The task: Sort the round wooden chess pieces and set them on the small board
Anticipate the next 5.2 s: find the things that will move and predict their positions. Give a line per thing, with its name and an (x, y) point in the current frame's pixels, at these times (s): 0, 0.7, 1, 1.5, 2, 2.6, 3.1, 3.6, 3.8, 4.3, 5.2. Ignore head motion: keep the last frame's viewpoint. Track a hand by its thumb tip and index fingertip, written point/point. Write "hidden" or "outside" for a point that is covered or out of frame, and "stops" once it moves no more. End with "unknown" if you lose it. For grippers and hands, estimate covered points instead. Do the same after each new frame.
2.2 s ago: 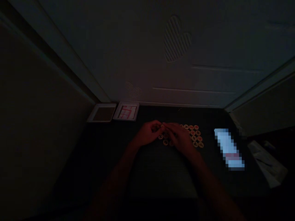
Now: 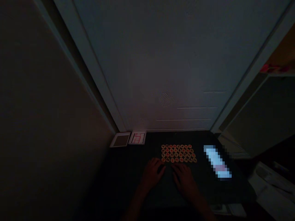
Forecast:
white box tray with red-lined paper board: (138, 138) (138, 138) (138, 138) (138, 138) (138, 138) (138, 138) (138, 138) (138, 150) (138, 153) (146, 171) (151, 171)
left hand: (164, 167)/(165, 166) (162, 166)/(164, 165) (163, 167)/(165, 166) (163, 167)/(165, 165) (154, 155)/(154, 152) (144, 146)/(144, 142) (145, 150)/(145, 144) (148, 167)/(148, 157) (149, 173)/(150, 161) (157, 197)/(157, 180) (146, 177)/(144, 168)
right hand: (175, 173)/(171, 166) (185, 172)/(182, 166) (195, 169)/(192, 164) (194, 170)/(191, 161) (193, 170)/(190, 161) (194, 170)/(192, 163) (197, 171)/(194, 167) (197, 172)/(195, 171) (196, 173)/(199, 180) (190, 178)/(191, 188) (164, 193)/(162, 177)

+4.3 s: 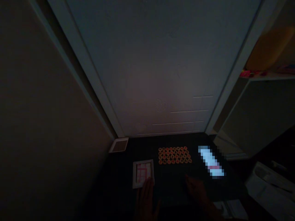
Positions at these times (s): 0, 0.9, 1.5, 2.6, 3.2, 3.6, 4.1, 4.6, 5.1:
white box tray with red-lined paper board: (143, 174) (148, 174) (159, 180) (168, 181) stops
left hand: (155, 199)/(154, 182) (144, 180)/(142, 171) (156, 181)/(153, 173) (165, 195)/(163, 172) (158, 157)/(159, 155) (164, 159)/(164, 154) (169, 161)/(167, 159) (173, 162)/(171, 160) (177, 161)/(173, 159)
right hand: (185, 178)/(187, 189) (161, 194)/(159, 178) (165, 180)/(166, 170) (192, 170)/(190, 162) (190, 171)/(187, 163) (185, 171)/(181, 164) (185, 170)/(180, 162) stops

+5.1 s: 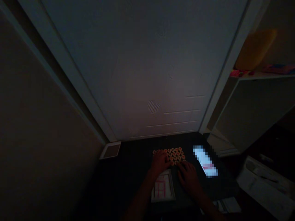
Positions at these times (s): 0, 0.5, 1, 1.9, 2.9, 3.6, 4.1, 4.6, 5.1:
round wooden chess piece: (158, 152) (158, 152) (158, 152) (158, 152) (159, 148) (157, 144) (156, 154) (163, 174) (163, 182)
left hand: (172, 163)/(168, 162) (154, 159)/(153, 161) (152, 163)/(151, 166) (151, 148)/(149, 153) (158, 146)/(159, 147) (160, 145)/(158, 143) (155, 156)/(157, 152) (163, 179)/(164, 172) (163, 184)/(164, 178)
right hand: (181, 172)/(177, 164) (181, 172)/(177, 165) (182, 173)/(178, 169) (186, 174)/(191, 183) (186, 171)/(190, 180) (187, 168)/(191, 177) (187, 169)/(191, 178) (168, 180)/(165, 173) (165, 186)/(161, 179)

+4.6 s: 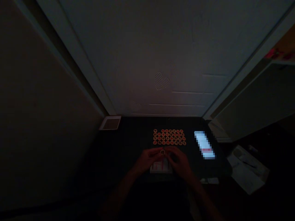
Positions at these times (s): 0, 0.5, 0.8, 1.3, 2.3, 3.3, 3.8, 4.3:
round wooden chess piece: (163, 151) (162, 158) (164, 159) (179, 155) (170, 153) (158, 153) (154, 151) (154, 155)
left hand: (162, 155)/(164, 149) (162, 159)/(163, 154) (162, 161)/(163, 156) (154, 165)/(155, 153) (155, 181)/(153, 151) stops
right hand: (168, 157)/(165, 151) (164, 161)/(160, 155) (165, 162)/(163, 156) (179, 157)/(179, 152) (172, 156)/(171, 151) (158, 153)/(158, 152) (158, 151)/(157, 151) (154, 153)/(153, 154)

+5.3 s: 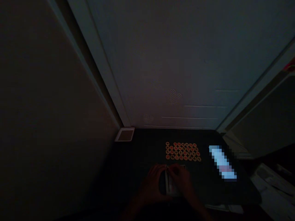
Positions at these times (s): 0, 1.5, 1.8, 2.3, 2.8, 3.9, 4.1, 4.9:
left hand: (170, 202)/(167, 169) (171, 203)/(169, 172) (170, 203)/(169, 172) (169, 201)/(169, 171) (164, 172)/(164, 158) (161, 152)/(165, 150) (162, 149)/(166, 147) (168, 142)/(168, 142)
right hand: (168, 168)/(168, 170) (178, 184)/(169, 173) (185, 186)/(179, 174) (191, 190)/(186, 176) (194, 184)/(189, 175) (198, 178)/(197, 181) stops

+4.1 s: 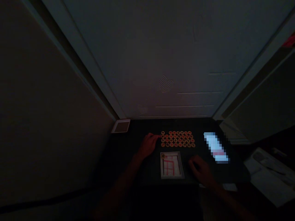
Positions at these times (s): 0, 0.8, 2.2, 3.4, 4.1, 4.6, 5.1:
round wooden chess piece: (163, 133) (163, 133) (163, 129) (170, 163) (169, 163) (170, 158) (170, 159)
left hand: (157, 138)/(161, 136) (163, 131)/(164, 132) (164, 130)/(164, 130) (173, 166)/(169, 166) (168, 165)/(169, 164) (168, 161)/(169, 156) (169, 160)/(168, 156)
right hand: (191, 162)/(190, 164) (190, 162)/(189, 164) (189, 162)/(187, 154) (175, 172)/(172, 168) (175, 170)/(175, 167) (174, 164)/(181, 168) (173, 164)/(178, 167)

